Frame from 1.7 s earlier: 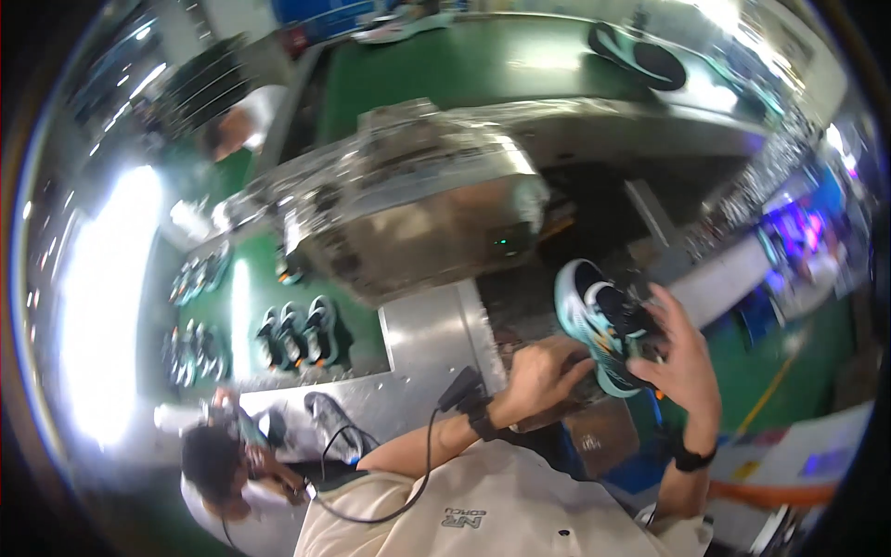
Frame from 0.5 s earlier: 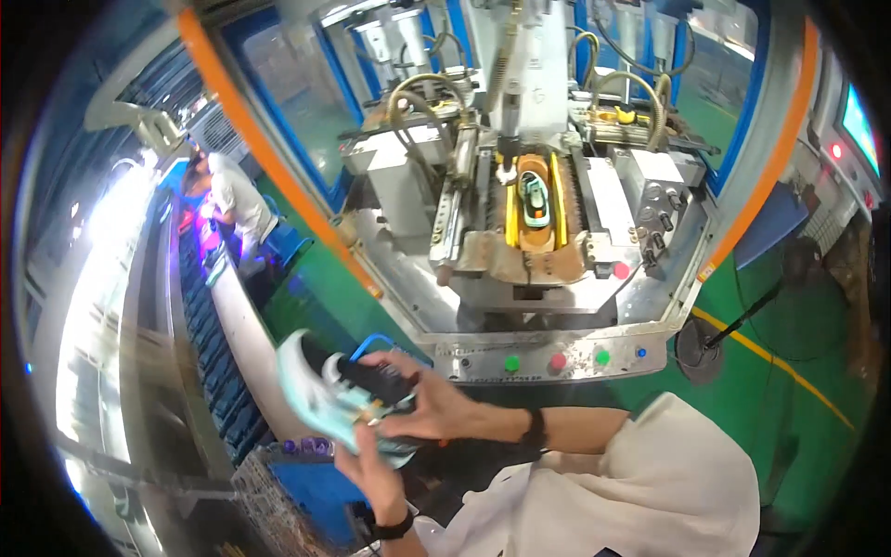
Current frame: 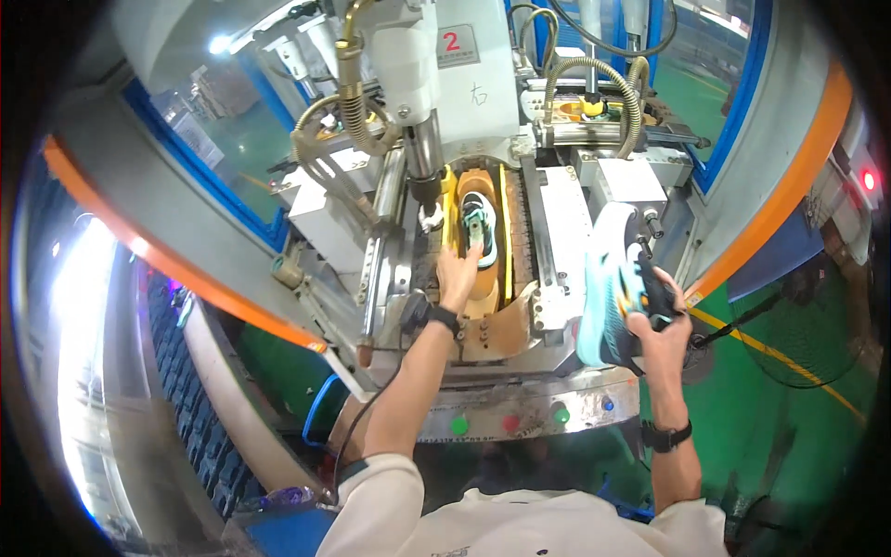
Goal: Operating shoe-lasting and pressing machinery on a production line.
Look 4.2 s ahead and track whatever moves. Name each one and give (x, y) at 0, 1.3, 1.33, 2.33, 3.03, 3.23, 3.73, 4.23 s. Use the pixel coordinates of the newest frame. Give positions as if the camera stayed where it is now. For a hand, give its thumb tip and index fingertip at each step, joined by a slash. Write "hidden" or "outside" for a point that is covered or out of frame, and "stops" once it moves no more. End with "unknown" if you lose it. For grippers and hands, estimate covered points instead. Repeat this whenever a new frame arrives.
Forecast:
mint and black sneaker: (622, 290) (441, 253) (441, 253) hidden hidden hidden hidden hidden
mint and black sneaker: (477, 228) (340, 488) (347, 491) outside outside stops
mint and black sneaker: hidden hidden hidden hidden (134, 538) (120, 510) (136, 538) hidden
left hand: (475, 246)/(445, 245) (372, 521)/(363, 512) (379, 517)/(373, 508) outside outside outside outside outside
right hand: (629, 317)/(648, 272) (425, 313)/(415, 302) (428, 346)/(419, 340) (243, 491)/(238, 489) unknown

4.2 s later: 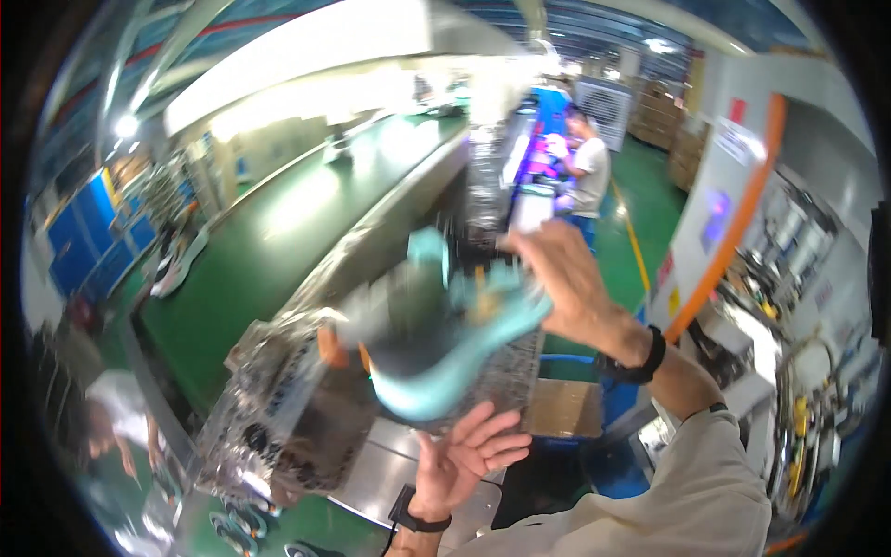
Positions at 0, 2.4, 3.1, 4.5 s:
mint and black sneaker: (432, 331) (759, 421) (756, 427) hidden
mint and black sneaker: hidden (636, 431) (543, 529) (350, 549)
left hand: (436, 438)/(497, 409) (629, 454)/(626, 443) (536, 538)/(533, 534) (114, 345)/(116, 326)
right hand: (517, 292)/(510, 234) (740, 429)/(750, 422) (655, 468)/(655, 464) (505, 369)/(502, 357)

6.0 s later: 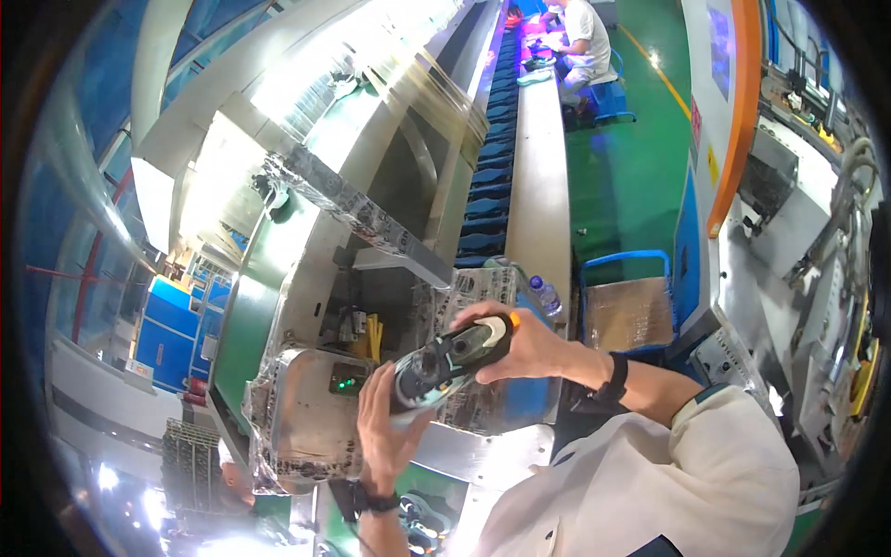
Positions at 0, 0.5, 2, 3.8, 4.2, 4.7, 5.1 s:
mint and black sneaker: (448, 362) (467, 368) hidden (854, 313) (854, 313) hidden hidden
mint and black sneaker: hidden (852, 330) (856, 303) (606, 480) (456, 502) (429, 501) (425, 498)
left hand: (423, 409)/(390, 367) (463, 377)/(428, 349) (852, 319)/(838, 286) (601, 494)/(597, 483) (465, 499)/(461, 499) (420, 497)/(419, 501) (203, 425)/(204, 422)

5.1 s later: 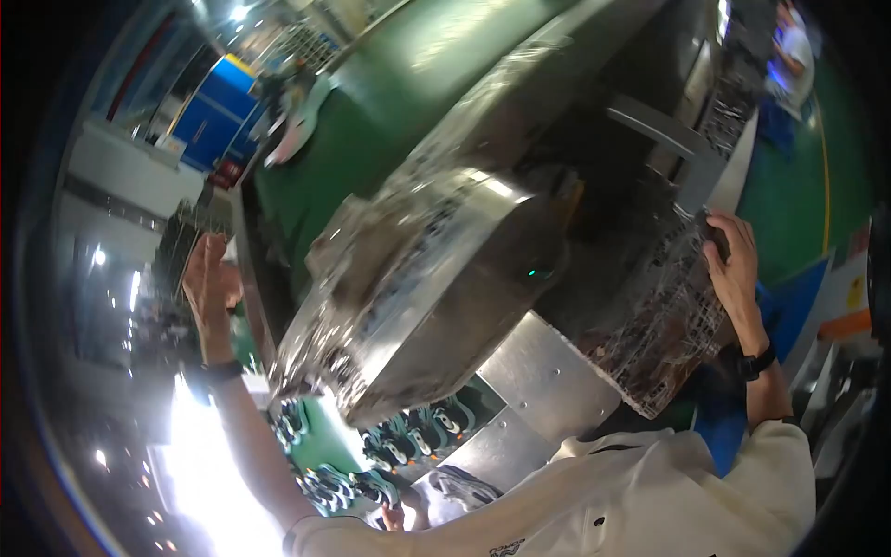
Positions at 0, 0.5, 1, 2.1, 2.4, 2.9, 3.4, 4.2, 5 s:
mint and black sneaker: (297, 123) (285, 99) (692, 287) (654, 293) (678, 295) (801, 488) hidden hidden hidden
left hand: (211, 245)/(216, 236) (292, 139)/(251, 123) (615, 348)/(630, 259) (650, 312)/(623, 263) (628, 306)/(596, 257) (777, 478)/(784, 456) unknown
right hand: (714, 240)/(715, 221) (700, 251)/(708, 231) (733, 323)/(744, 222) (676, 302)/(684, 264) (660, 314)/(685, 270) (774, 511)/(807, 486) unknown

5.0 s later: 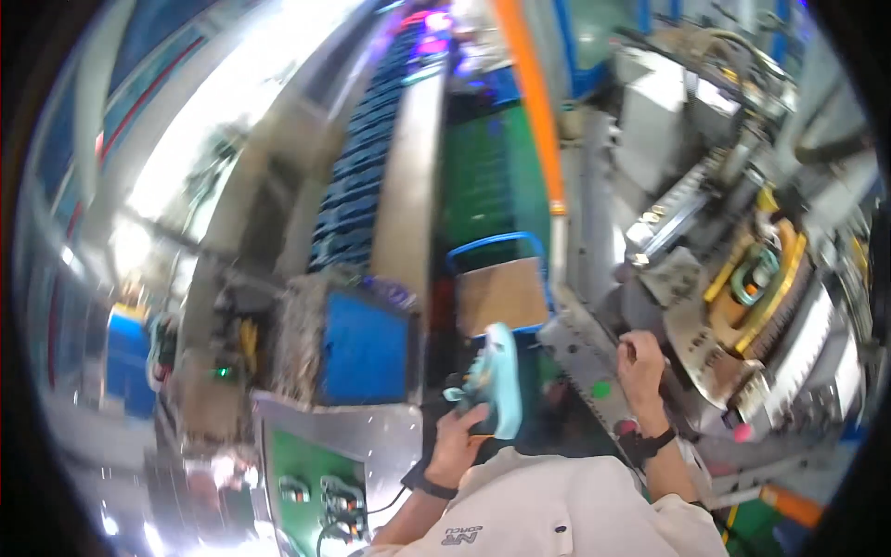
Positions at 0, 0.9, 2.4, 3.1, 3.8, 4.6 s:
mint and black sneaker: hidden hidden hidden (785, 338) (746, 256) (531, 336)
mint and black sneaker: (491, 380) (342, 462) hidden hidden hidden hidden
mint and black sneaker: hidden hidden (127, 320) (607, 336) (804, 418) (743, 258)
left hand: (482, 416)/(483, 403) (346, 467)/(348, 467) (259, 387)/(276, 360) (570, 365)/(579, 312) (743, 277)/(735, 255) (505, 369)/(507, 351)
right hand: (624, 345)/(627, 339) (314, 287)/(304, 274) (134, 308)/(133, 279) (601, 365)/(643, 325) (804, 438)/(822, 432) (739, 251)/(764, 247)

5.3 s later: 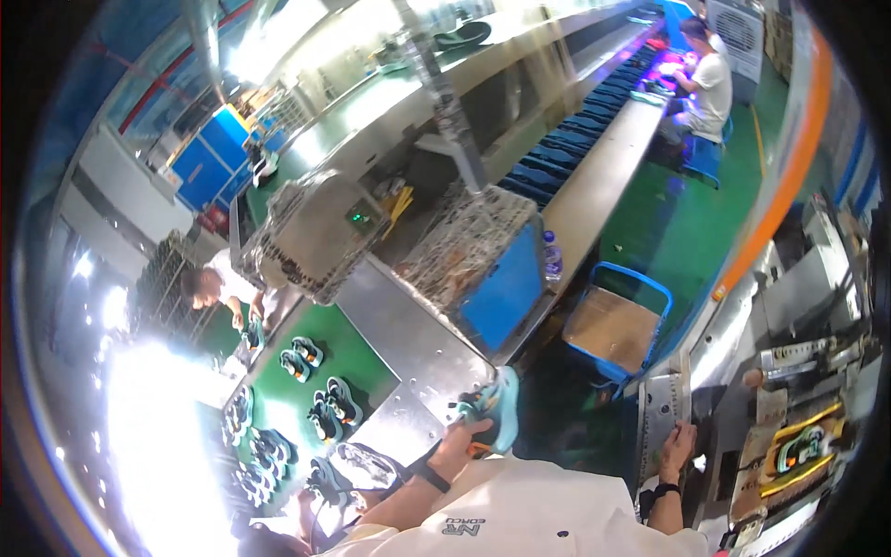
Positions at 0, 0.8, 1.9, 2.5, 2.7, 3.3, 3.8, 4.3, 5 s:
mint and black sneaker: (489, 411) (377, 383) (368, 303) hidden hidden hidden hidden hidden hidden
mint and black sneaker: (262, 160) hidden (308, 127) (463, 230) (456, 228) (435, 225) (453, 210) (711, 418) hidden
left hand: (487, 423)/(488, 421) (351, 380)/(351, 386) (286, 163)/(284, 128) (441, 272)/(439, 228) (452, 269)/(430, 221) (454, 255)/(422, 215) (431, 237)/(418, 215) (664, 435)/(681, 404) (787, 464)/(799, 428)
right hand: (675, 432)/(679, 425) (590, 227)/(594, 218) (509, 203)/(516, 197) (477, 251)/(488, 209) (469, 251)/(474, 200) (456, 239)/(456, 215) (460, 240)/(473, 208) (675, 441)/(725, 422) unknown

